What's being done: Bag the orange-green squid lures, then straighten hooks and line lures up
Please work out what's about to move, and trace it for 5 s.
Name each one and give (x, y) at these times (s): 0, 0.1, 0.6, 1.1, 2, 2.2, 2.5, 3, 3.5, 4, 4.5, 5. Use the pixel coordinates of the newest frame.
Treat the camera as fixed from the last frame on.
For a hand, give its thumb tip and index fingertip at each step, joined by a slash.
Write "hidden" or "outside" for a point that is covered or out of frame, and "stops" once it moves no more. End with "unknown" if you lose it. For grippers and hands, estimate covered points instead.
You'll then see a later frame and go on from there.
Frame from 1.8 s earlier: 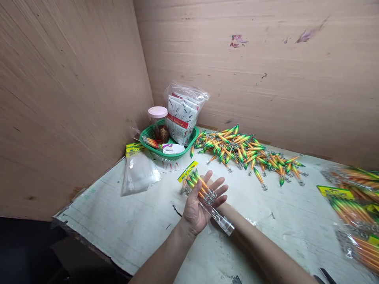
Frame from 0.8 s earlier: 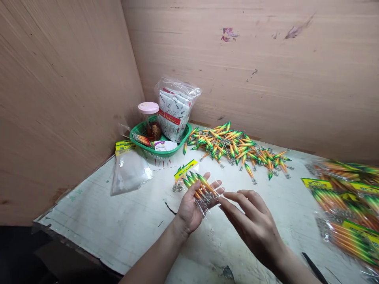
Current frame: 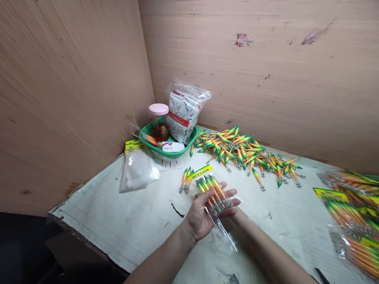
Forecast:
clear lure bag with yellow header: (213, 195) (214, 195) (212, 195) (211, 194) (218, 198) (222, 200) (228, 211) (233, 221) (232, 209) (232, 207) (232, 207) (235, 211)
orange-green squid lure: (218, 190) (220, 191) (218, 188) (216, 189) (224, 195) (228, 197) (234, 206) (239, 221) hidden hidden hidden hidden
orange-green squid lure: hidden hidden hidden (262, 239) (233, 199) (236, 201) (240, 208) (244, 223) hidden hidden hidden hidden
left hand: (213, 186)/(225, 184) (215, 189)/(228, 187) (215, 189)/(227, 185) (216, 188)/(224, 184) (224, 197)/(233, 192) (227, 201)/(237, 198) (236, 213)/(244, 216) (222, 224)/(221, 202) (239, 241)/(249, 226) (238, 239)/(250, 224) (235, 237)/(251, 224) (221, 245)/(237, 238)

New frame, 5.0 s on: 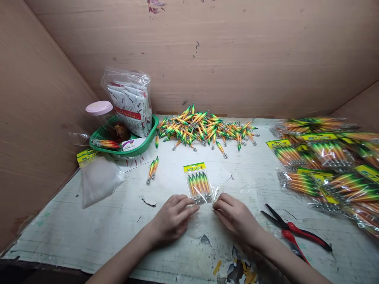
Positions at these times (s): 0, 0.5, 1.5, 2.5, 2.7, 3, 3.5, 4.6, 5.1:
clear lure bag with yellow header: (198, 185) (199, 185) (198, 183) (197, 184) (197, 185) (196, 185) (195, 184) (200, 178) (267, 152)
left hand: (189, 218)/(201, 208) (191, 213)/(191, 218) (188, 210)/(189, 209) (189, 210)/(192, 208) (187, 208)/(193, 204) (185, 203)/(189, 209) (188, 199)/(189, 205) unknown
right hand: (215, 208)/(212, 212) (194, 218)/(195, 217) (189, 214)/(193, 210) (252, 182)/(249, 181) (230, 201)/(220, 192) (215, 208)/(208, 211) (210, 199)/(211, 205) (211, 196)/(217, 190) unknown

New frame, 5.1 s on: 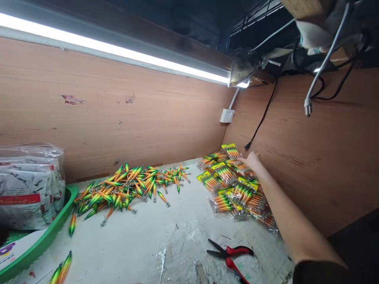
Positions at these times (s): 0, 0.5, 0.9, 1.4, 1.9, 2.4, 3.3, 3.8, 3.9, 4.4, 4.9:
clear lure bag with yellow header: (195, 188) (225, 154) stops
orange-green squid lure: (163, 198) (163, 198) (161, 196) (164, 206) (177, 247) (176, 244) (166, 269) (171, 269) (170, 268) (117, 255) (187, 260)
orange-green squid lure: hidden hidden hidden hidden hidden (71, 189) (151, 270) (154, 272) (154, 271) (88, 255) (78, 270)

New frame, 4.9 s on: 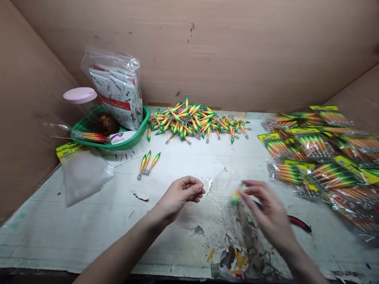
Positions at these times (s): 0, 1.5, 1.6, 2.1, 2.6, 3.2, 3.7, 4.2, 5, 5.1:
orange-green squid lure: (236, 196) (231, 204) (228, 212) (223, 227) (211, 216) (204, 220) stops
red and black pliers: (287, 219) (287, 219) (287, 219) (278, 216) (254, 224) (246, 236) (248, 236) (247, 233) (250, 239) (250, 240)
left hand: (207, 185)/(203, 187) (239, 212)/(234, 208) (238, 220)/(232, 216) (231, 232)/(230, 230) (216, 217)/(219, 214) (210, 221)/(215, 212) (207, 225)/(216, 212) (206, 224)/(214, 212) (204, 227)/(212, 212) (204, 228)/(212, 213)
right hand: (241, 195)/(240, 195) (338, 255)/(341, 252) (329, 254)/(332, 250) (275, 227)/(280, 226) (253, 234)/(254, 234) (246, 247)/(246, 253) (252, 246)/(255, 256) (250, 243)/(253, 252) (254, 253)/(257, 262) (254, 253)/(257, 262)

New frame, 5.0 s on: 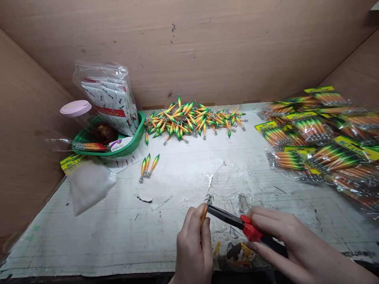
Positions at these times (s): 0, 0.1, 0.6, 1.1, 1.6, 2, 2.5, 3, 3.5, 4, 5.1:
orange-green squid lure: (204, 213) (204, 213) (205, 211) (203, 214) (202, 213) (203, 213) (202, 212) (180, 177) (155, 160) (158, 156) (157, 160)
red and black pliers: (249, 228) (249, 229) (250, 227) (247, 225) (247, 226) (247, 227) (246, 224) (266, 202) (270, 197) (274, 190) (274, 190)
left hand: (205, 221)/(211, 206) (205, 222)/(211, 207) (204, 222)/(210, 205) (204, 220)/(211, 209) (203, 221)/(210, 209) (203, 222)/(209, 208) (201, 222)/(207, 208) (181, 179)/(186, 176) (155, 160)/(151, 158) (160, 155)/(153, 154) (184, 148)/(190, 146)
right hand: (253, 241)/(257, 249) (254, 241)/(257, 250) (250, 238)/(252, 244) (247, 236)/(252, 243) (248, 238)/(252, 243) (246, 236)/(256, 246) (245, 234)/(255, 242) (263, 212)/(264, 212) unknown

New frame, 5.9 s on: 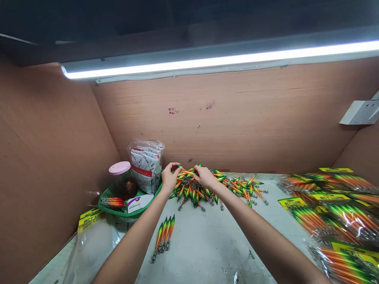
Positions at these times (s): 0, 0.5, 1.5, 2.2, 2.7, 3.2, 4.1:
orange-green squid lure: (182, 170) (195, 214) (205, 264) outside outside outside outside
orange-green squid lure: (191, 171) (225, 225) (221, 261) (174, 232) stops
left hand: (181, 167)/(179, 166) (194, 207)/(194, 196) (207, 249)/(205, 237) outside outside outside outside
right hand: (189, 174)/(190, 171) (232, 216)/(221, 205) (217, 243)/(213, 234) (187, 227)/(196, 228) outside outside outside

